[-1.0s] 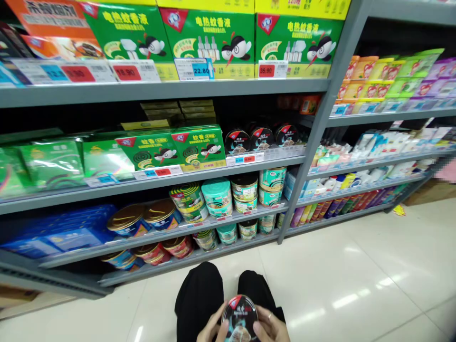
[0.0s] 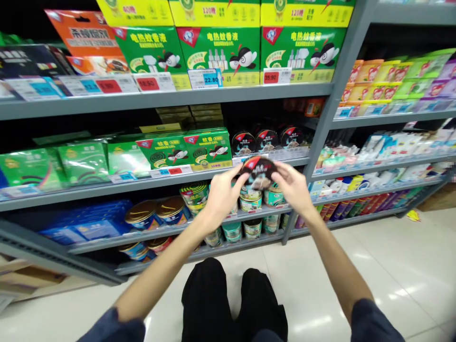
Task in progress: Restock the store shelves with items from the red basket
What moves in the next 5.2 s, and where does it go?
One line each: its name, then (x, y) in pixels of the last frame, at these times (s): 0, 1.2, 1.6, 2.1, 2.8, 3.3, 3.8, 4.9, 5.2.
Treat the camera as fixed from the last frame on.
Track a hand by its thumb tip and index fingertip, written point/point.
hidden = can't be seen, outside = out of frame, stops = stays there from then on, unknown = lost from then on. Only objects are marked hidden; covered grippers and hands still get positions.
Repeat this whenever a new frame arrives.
round black mosquito coil tin: (258, 174) (247, 146) (248, 148) (246, 148) (252, 140) (251, 149) (246, 148) stops
left hand: (246, 176)/(246, 166) (243, 147)/(241, 143) (243, 148)/(240, 141) (239, 140)/(237, 132) (234, 136)/(242, 137) (235, 143)/(239, 147) (240, 139)/(237, 140) (232, 162)/(232, 157) (233, 160)/(234, 159)

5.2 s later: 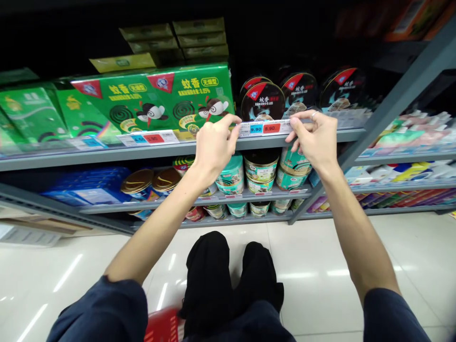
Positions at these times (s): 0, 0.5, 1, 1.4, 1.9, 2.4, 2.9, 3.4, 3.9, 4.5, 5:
left hand: (239, 126)/(241, 124) (240, 125)/(240, 126) (239, 125)/(240, 127) (238, 124)/(240, 126) (239, 124)/(239, 126) (253, 117)/(243, 100) (253, 120)/(244, 109) (258, 135)/(246, 100) (236, 126)/(238, 125) outside unknown
right hand: (289, 115)/(288, 120) (280, 106)/(276, 111) (280, 106)/(275, 118) (280, 106)/(281, 105) (279, 104)/(280, 107) (277, 94)/(280, 96) (279, 102)/(280, 110) (278, 105)/(279, 110) (298, 109)/(298, 109) (238, 292)/(240, 287) (244, 284)/(248, 277)

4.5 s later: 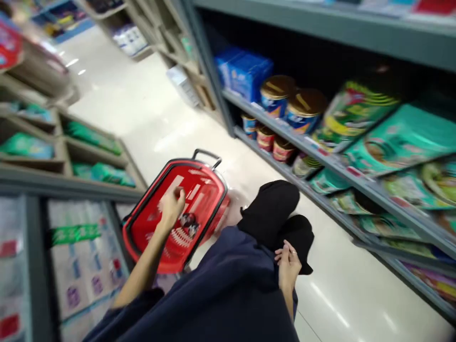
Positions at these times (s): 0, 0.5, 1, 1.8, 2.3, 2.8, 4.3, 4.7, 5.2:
round black mosquito coil tin: (185, 231) hidden hidden outside hidden hidden hidden hidden hidden
right hand: (287, 244)/(285, 241) (293, 244)/(295, 242) (283, 231)/(286, 230) unknown

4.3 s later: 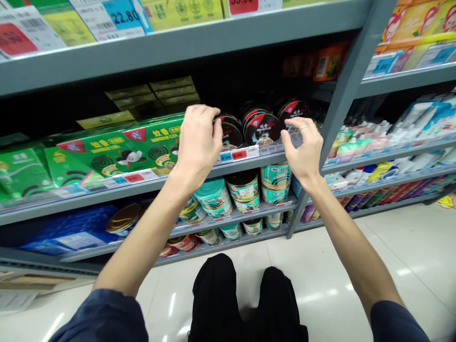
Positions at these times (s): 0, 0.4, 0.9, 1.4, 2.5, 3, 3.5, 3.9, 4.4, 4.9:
round black mosquito coil tin: hidden hidden hidden hidden outside outside outside (128, 295) (0, 316) hidden
left hand: (228, 120)/(229, 113) (230, 133)/(233, 121) (219, 158)/(220, 153) (209, 155)/(210, 154) outside unknown
right hand: (282, 128)/(281, 122) (275, 137)/(272, 131) (259, 146)/(257, 147) (257, 144)/(258, 147) (248, 334)/(253, 324) unknown

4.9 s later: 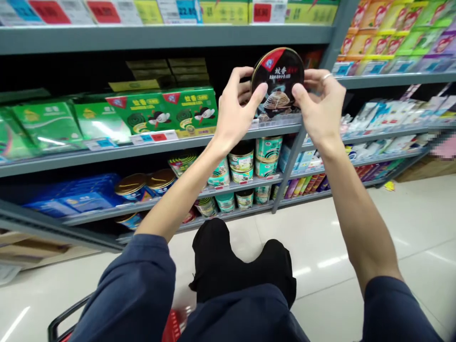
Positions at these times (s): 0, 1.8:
round black mosquito coil tin: (278, 81) (289, 102)
left hand: (269, 86)/(262, 74) (290, 103)/(286, 97)
right hand: (292, 83)/(295, 74) (292, 102)/(290, 88)

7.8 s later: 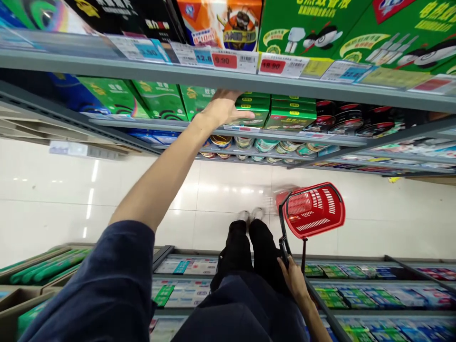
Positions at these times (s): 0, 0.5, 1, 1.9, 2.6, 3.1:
red shopping basket with black handles: (313, 210) (315, 202) (318, 188) stops

